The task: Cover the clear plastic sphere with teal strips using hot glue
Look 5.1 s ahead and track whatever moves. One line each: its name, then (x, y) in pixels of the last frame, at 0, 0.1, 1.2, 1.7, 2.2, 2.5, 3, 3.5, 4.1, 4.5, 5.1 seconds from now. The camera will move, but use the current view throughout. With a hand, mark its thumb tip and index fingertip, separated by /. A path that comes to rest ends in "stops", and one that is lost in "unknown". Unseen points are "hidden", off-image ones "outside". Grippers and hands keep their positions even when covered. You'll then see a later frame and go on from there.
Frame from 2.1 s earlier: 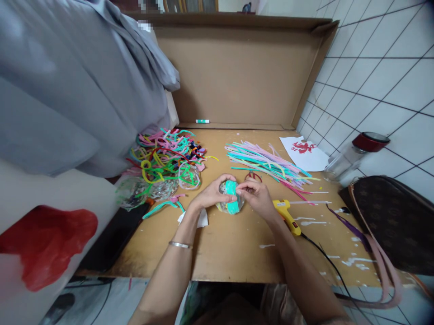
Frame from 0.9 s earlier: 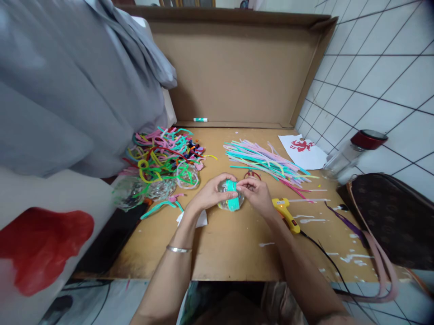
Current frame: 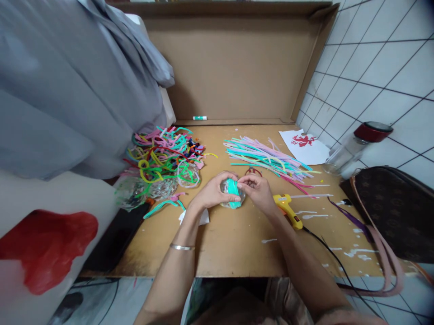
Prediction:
teal pipe cleaner: hidden hidden hidden hidden hidden hidden hidden (246, 176) (254, 143) (229, 192) (256, 170)
left hand: (241, 200)/(238, 183) (242, 204)/(237, 182) (234, 193)/(230, 176) (234, 194)/(231, 176) (235, 195)/(232, 178) (235, 196)/(233, 179) (235, 196)/(233, 179) stops
right hand: (238, 184)/(238, 184) (238, 184)/(238, 183) (238, 185)/(235, 188) (244, 179)/(239, 182) (269, 159)/(266, 160) (268, 171)/(267, 171) (267, 171)/(267, 176) (258, 189)/(251, 182) (274, 149)/(262, 144) (260, 252)/(242, 240) (270, 264)/(256, 250)

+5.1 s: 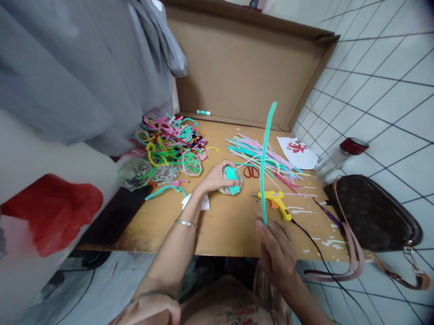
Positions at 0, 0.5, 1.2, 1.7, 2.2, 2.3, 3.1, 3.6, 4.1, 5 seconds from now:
clear plastic sphere with teal strips: (231, 180) (225, 173) (231, 179) (233, 180) stops
teal pipe cleaner: (263, 162) (242, 186) (253, 198) stops
yellow hot glue gun: (276, 200) (276, 200) (273, 195) (279, 191) (275, 160) (275, 164) (266, 169) stops
left hand: (236, 184)/(234, 169) (231, 175)/(226, 160) (235, 183)/(233, 169) (238, 185)/(236, 171) (239, 184)/(236, 170) (239, 184)/(236, 170) (238, 186)/(237, 173) stops
right hand: (267, 241)/(260, 225) (256, 230)/(243, 213) (274, 208)/(274, 201) (278, 196)/(284, 197) (267, 166)/(273, 167) (266, 168)/(272, 169) (264, 175)/(269, 172) stops

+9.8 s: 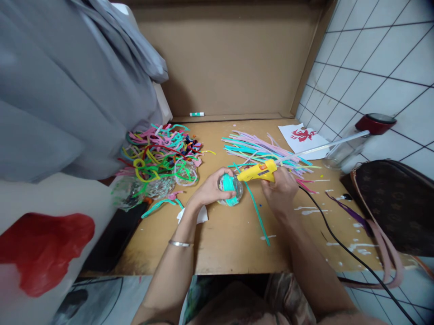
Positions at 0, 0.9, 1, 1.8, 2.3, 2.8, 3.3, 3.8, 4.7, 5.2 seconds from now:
teal pipe cleaner: (255, 203) (255, 203) (255, 203) (255, 203) (253, 203) (255, 204) (268, 245) (266, 250) (260, 252) (264, 254)
yellow hot glue gun: (260, 172) (262, 170) (261, 169) (281, 186) stops
right hand: (268, 178)/(267, 178) (263, 177)/(267, 175) (262, 177)/(266, 175) (285, 189)/(288, 186) (240, 173)/(238, 174) (245, 168)/(242, 168) (248, 188)/(243, 179) (242, 194)/(235, 189) (238, 194)/(233, 191) (238, 193)/(232, 192)

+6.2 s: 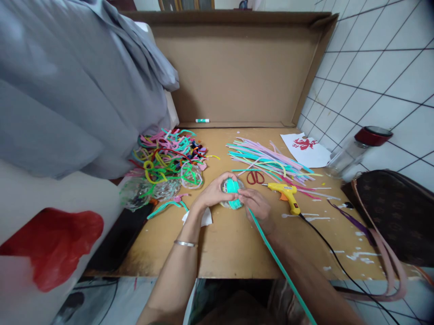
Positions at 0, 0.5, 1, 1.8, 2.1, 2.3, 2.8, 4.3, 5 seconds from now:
teal pipe cleaner: (277, 260) (278, 260) (278, 259) (282, 259) (283, 259) (285, 259) (285, 260) (291, 258) (291, 257)
left hand: (236, 197)/(237, 183) (235, 197)/(236, 183) (238, 196)/(237, 182) (239, 196)/(238, 182) (239, 196)/(238, 181) (240, 196)/(239, 182) (239, 197)/(239, 184) (243, 212)/(239, 184) (241, 205)/(238, 183)

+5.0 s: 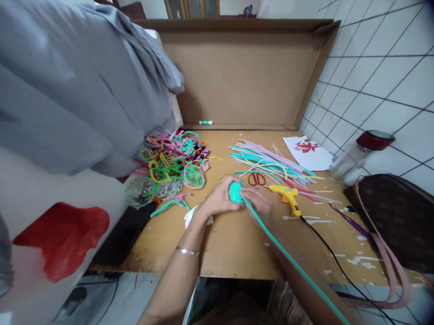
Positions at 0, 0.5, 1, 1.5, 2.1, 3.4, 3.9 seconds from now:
teal pipe cleaner: (290, 258) (297, 251) (290, 253) (292, 252) (295, 254) (265, 255) (273, 256)

